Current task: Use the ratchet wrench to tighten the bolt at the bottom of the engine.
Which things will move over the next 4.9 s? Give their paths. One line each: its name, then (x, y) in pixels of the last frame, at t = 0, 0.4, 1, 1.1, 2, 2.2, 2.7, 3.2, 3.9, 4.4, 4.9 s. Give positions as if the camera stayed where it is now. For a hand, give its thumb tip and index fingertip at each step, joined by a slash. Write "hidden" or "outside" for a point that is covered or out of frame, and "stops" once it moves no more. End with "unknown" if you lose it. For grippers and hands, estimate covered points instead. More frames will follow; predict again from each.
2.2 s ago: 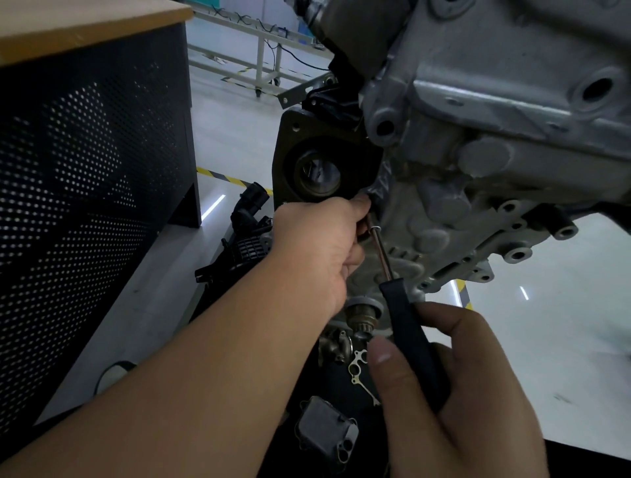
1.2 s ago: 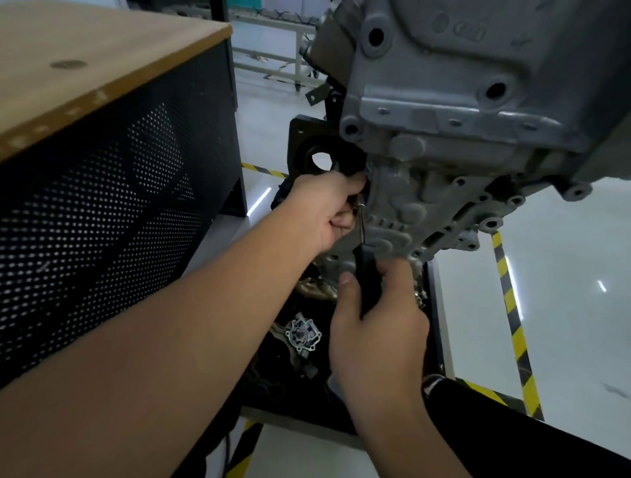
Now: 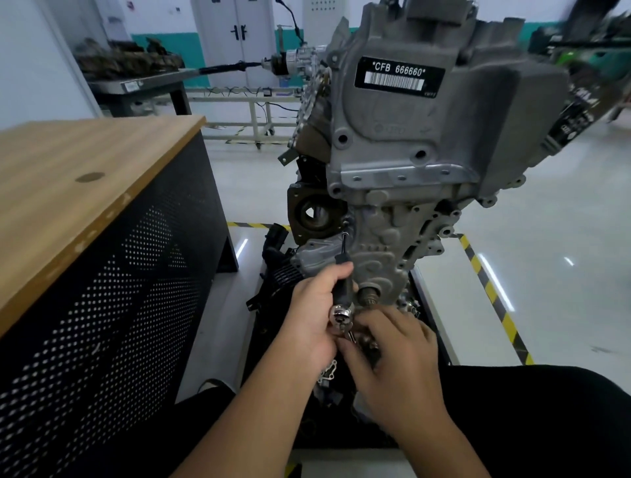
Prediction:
red-handled ratchet wrench with black socket extension: (342, 294) (366, 291) (363, 299) (358, 299) (361, 305) (364, 303) (372, 305) (363, 308) (370, 305) (364, 310) (360, 310)
left hand: (356, 269)/(356, 288) (372, 268)/(383, 288) (370, 275)/(369, 288) (367, 274)/(377, 288) (368, 271)/(362, 286) (373, 267)/(363, 284) (377, 267)/(377, 289) (369, 271)/(356, 285) (381, 269)/(365, 291) (378, 274)/(372, 294) (377, 280)/(369, 303)
right hand: (342, 344)/(348, 327) (405, 324)/(410, 327) (424, 321)/(422, 311) (397, 324)/(398, 316) (371, 346)/(369, 326) (348, 336)/(371, 313) (359, 336)/(374, 311) (349, 335)/(360, 316) (360, 320)/(361, 317) (351, 320)/(343, 320) (343, 319)/(328, 322)

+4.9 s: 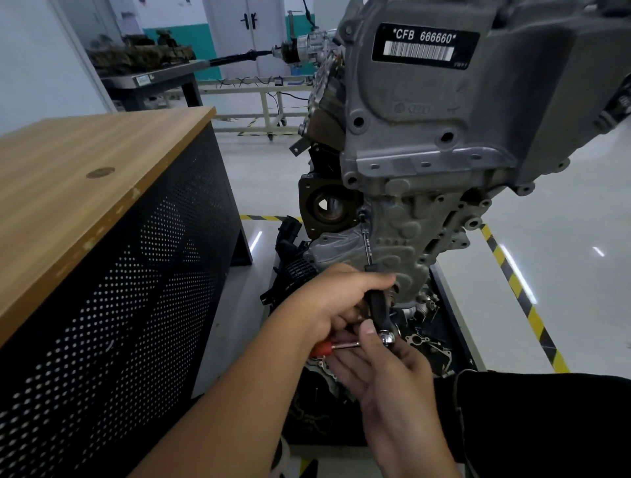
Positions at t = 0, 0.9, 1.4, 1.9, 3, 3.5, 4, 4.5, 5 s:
red-handled ratchet wrench with black socket extension: (379, 310) (387, 307) (389, 307) (390, 305) (396, 301) (390, 300) (386, 298) (386, 301) (379, 302)
left hand: (396, 277)/(388, 302) (397, 276)/(383, 288) (399, 272)/(383, 285) (397, 266)/(389, 286) (402, 268)/(391, 273) (397, 257)/(388, 274) (392, 254)/(382, 274) (393, 267)/(382, 280) (394, 270)/(382, 280)
right hand: (360, 320)/(343, 323) (367, 329)/(373, 336) (367, 330)/(376, 332) (375, 331)/(384, 324) (380, 321)/(381, 332) (382, 312)/(377, 326) (376, 316)/(371, 327) (378, 312)/(358, 318) (384, 311)/(348, 304)

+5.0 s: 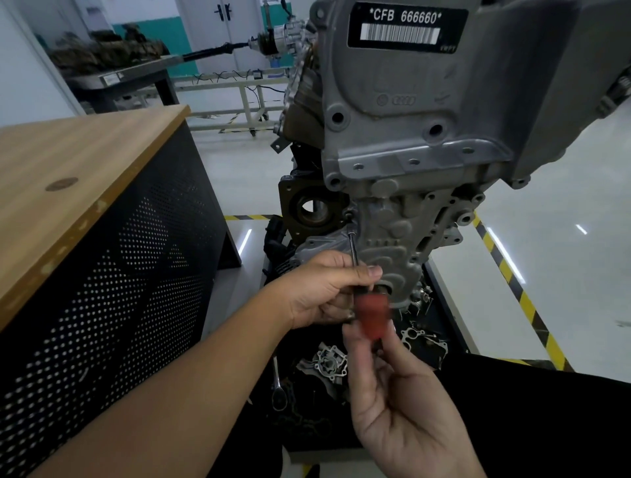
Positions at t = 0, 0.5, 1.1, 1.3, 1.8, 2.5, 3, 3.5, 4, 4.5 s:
red-handled ratchet wrench with black socket extension: (371, 313) (378, 309) (371, 316) (381, 321) (359, 319) (377, 305) (364, 307) (376, 303) (372, 306) (371, 311)
left hand: (385, 275)/(373, 287) (385, 261)/(373, 281) (389, 267)/(387, 302) (384, 272)/(393, 302) (376, 274)/(383, 298) (386, 263)/(386, 287) (376, 264)/(374, 290) (389, 259)/(389, 269) (388, 262)/(388, 270) (389, 266)/(389, 273)
right hand: (376, 331)/(338, 317) (378, 325)/(370, 304) (413, 319)/(385, 330) (379, 317)/(381, 318) (366, 326)/(369, 320) (391, 320)/(371, 321) (398, 327)/(357, 319) (408, 313)/(377, 318) (406, 310)/(391, 324) (399, 311)/(390, 326)

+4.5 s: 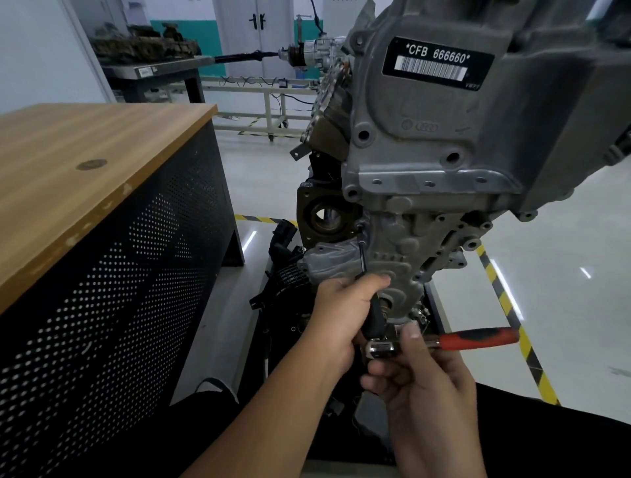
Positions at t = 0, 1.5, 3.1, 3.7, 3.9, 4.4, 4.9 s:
red-handled ratchet wrench with black socket extension: (374, 319) (367, 325) (349, 349) (343, 347) (340, 350) (331, 336) (333, 322)
left hand: (395, 279)/(394, 286) (331, 263)/(337, 260) (315, 255)/(315, 266) (305, 260)/(311, 273) (302, 272)/(310, 275) (311, 245)/(315, 264) (317, 246)/(322, 257)
right hand: (401, 322)/(391, 335) (373, 329)/(341, 339) (329, 366)/(344, 363) (332, 365)/(334, 360) (329, 366)/(336, 375) (322, 339)/(322, 364) (330, 323)/(326, 351)

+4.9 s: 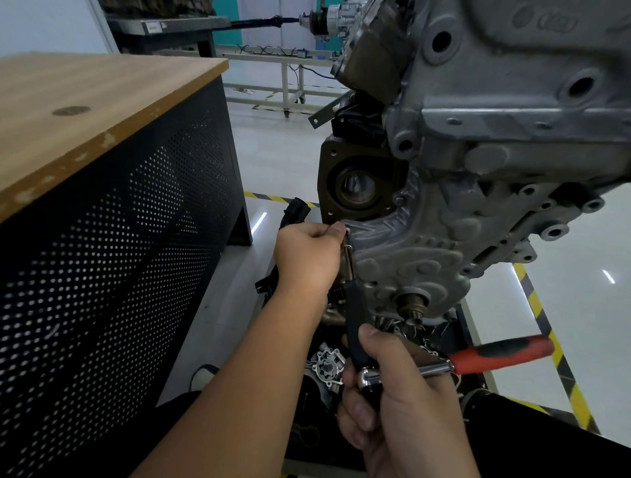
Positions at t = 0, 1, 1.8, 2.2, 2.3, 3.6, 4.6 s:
red-handled ratchet wrench with black socket extension: (358, 323) (350, 336) (359, 339) (354, 330) (341, 330) (355, 331) (360, 332)
left hand: (340, 224)/(345, 238) (364, 265)/(358, 305) (374, 295)/(369, 335) (363, 289)/(364, 317) (357, 291)/(347, 320) (361, 284)/(366, 315) (359, 285)/(368, 316)
right hand: (358, 326)/(350, 364) (330, 361)/(352, 361) (383, 354)/(364, 356) (385, 357)/(345, 347) (335, 356)/(348, 360) (372, 373)/(336, 353) (393, 365)/(365, 344)

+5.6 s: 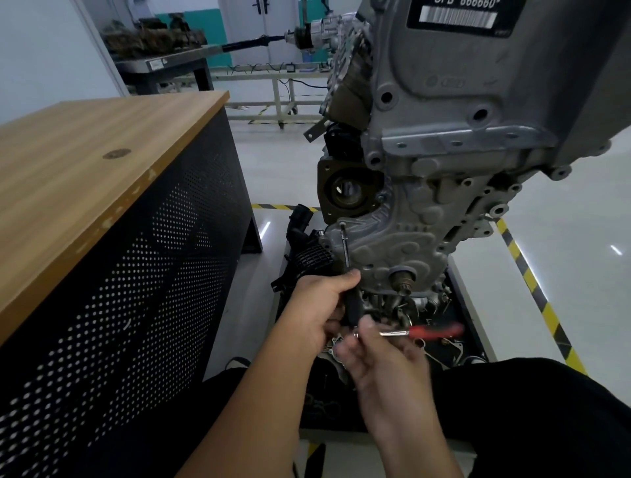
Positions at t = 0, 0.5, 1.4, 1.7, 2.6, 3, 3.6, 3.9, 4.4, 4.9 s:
red-handled ratchet wrench with black socket extension: (353, 306) (348, 304) (343, 301) (341, 304) (343, 295) (337, 302) (337, 327) (326, 330) (330, 335) (331, 336)
left hand: (363, 276)/(360, 293) (362, 274)/(359, 289) (355, 270)/(355, 290) (357, 269)/(344, 283) (344, 254)/(361, 275) (338, 257)/(345, 273) (307, 265)/(310, 260) (298, 244)/(300, 251) stops
right hand: (361, 318)/(361, 320) (342, 323)/(353, 316) (345, 310)/(349, 291) (345, 303)/(342, 311) (342, 301)/(339, 320) (338, 317)/(331, 328) (343, 337)/(333, 333) (331, 343)/(318, 335) (335, 345)/(323, 348) (340, 343)/(328, 341)

